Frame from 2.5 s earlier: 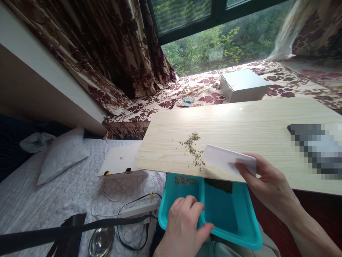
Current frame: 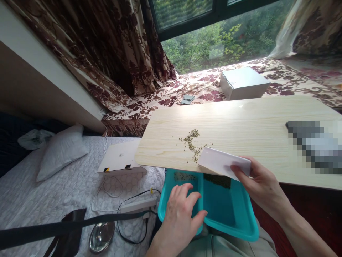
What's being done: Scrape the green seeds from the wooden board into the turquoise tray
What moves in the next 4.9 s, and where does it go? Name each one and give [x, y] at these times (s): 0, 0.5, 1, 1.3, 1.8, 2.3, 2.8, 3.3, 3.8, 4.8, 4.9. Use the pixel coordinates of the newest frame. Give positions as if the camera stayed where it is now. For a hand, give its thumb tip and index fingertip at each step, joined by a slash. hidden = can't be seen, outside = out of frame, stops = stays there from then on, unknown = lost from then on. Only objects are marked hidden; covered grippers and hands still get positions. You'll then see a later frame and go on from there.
white plastic scraper: [224, 163] [219, 168] [222, 156] [214, 157] [221, 147] [223, 150] [223, 152] [225, 149] [223, 150] [229, 151] [230, 150]
left hand: [201, 210]/[203, 199] [195, 216]/[196, 207] [193, 210]/[194, 203] stops
right hand: [232, 163]/[232, 162] [226, 170]/[225, 167] [231, 156]/[231, 156] [222, 155]/[222, 155] [227, 147]/[228, 147] [230, 149]/[229, 150] [229, 151]/[226, 152] [231, 148]/[231, 148] [230, 148]/[229, 149] [233, 147]/[233, 149] [233, 147]/[232, 148]

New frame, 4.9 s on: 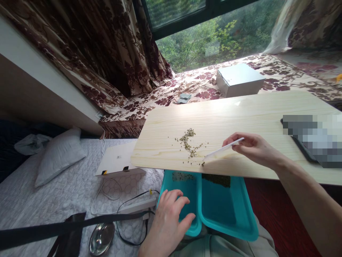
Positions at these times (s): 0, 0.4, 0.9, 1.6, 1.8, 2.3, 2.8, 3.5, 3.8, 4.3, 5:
white plastic scraper: [224, 148] [213, 151] [214, 151] [222, 151] [218, 149] [214, 151] [228, 153] [212, 163] [209, 161] [227, 152] [216, 161]
left hand: [189, 213]/[191, 206] [187, 213]/[189, 206] [185, 210]/[187, 203] [171, 173]/[171, 165] stops
right hand: [227, 145]/[227, 147] [218, 146]/[219, 147] [219, 145]/[219, 146] [225, 146]/[226, 146] [222, 144]/[223, 145] [221, 146]/[220, 147] [235, 147]/[235, 149] [223, 165]/[218, 162] [219, 165]/[215, 162] [237, 157]/[232, 153] [227, 164]/[223, 162]

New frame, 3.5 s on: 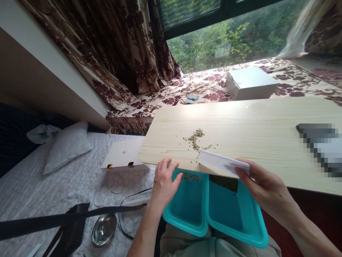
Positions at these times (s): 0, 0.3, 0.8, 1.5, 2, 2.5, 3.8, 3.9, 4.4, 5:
white plastic scraper: [223, 164] [220, 163] [240, 155] [227, 163] [220, 164] [217, 161] [229, 166] [226, 166] [217, 174] [198, 152]
right hand: [235, 168]/[229, 164] [231, 167]/[226, 164] [250, 161]/[245, 156] [240, 166]/[235, 164] [233, 167]/[227, 165] [230, 164]/[223, 161] [241, 173]/[235, 167] [239, 173]/[233, 167] [232, 180]/[225, 176] [207, 150]/[204, 149]

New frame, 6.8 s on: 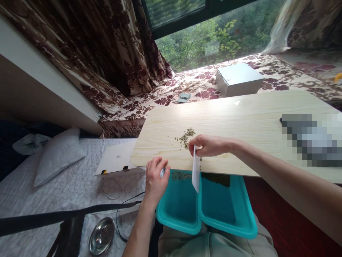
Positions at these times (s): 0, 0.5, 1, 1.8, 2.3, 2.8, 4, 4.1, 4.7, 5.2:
white plastic scraper: [196, 169] [199, 155] [210, 154] [226, 151] [231, 154] [219, 157] [222, 150] [224, 151] [230, 153] [239, 162]
right hand: [200, 153]/[194, 156] [212, 150]/[207, 149] unknown

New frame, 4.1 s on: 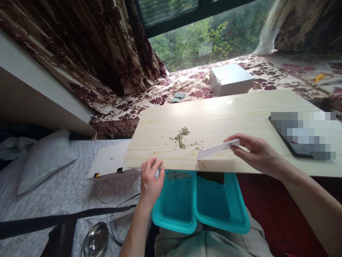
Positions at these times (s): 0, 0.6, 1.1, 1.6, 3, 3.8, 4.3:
white plastic scraper: [218, 149] [223, 151] [232, 160] [218, 166] [223, 158] [225, 158] [231, 149]
right hand: [230, 146]/[226, 144] [233, 148]/[229, 146] [242, 153]/[238, 152] [231, 173]/[227, 169] [237, 161]/[232, 158] [237, 163]/[231, 159] [246, 152]/[241, 150]

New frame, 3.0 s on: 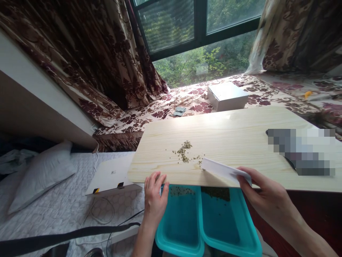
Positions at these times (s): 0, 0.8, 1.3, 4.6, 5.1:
white plastic scraper: [226, 172] [228, 172] [233, 164] hidden hidden
right hand: [239, 175]/[234, 173] [239, 178]/[234, 173] [247, 167]/[242, 164] unknown

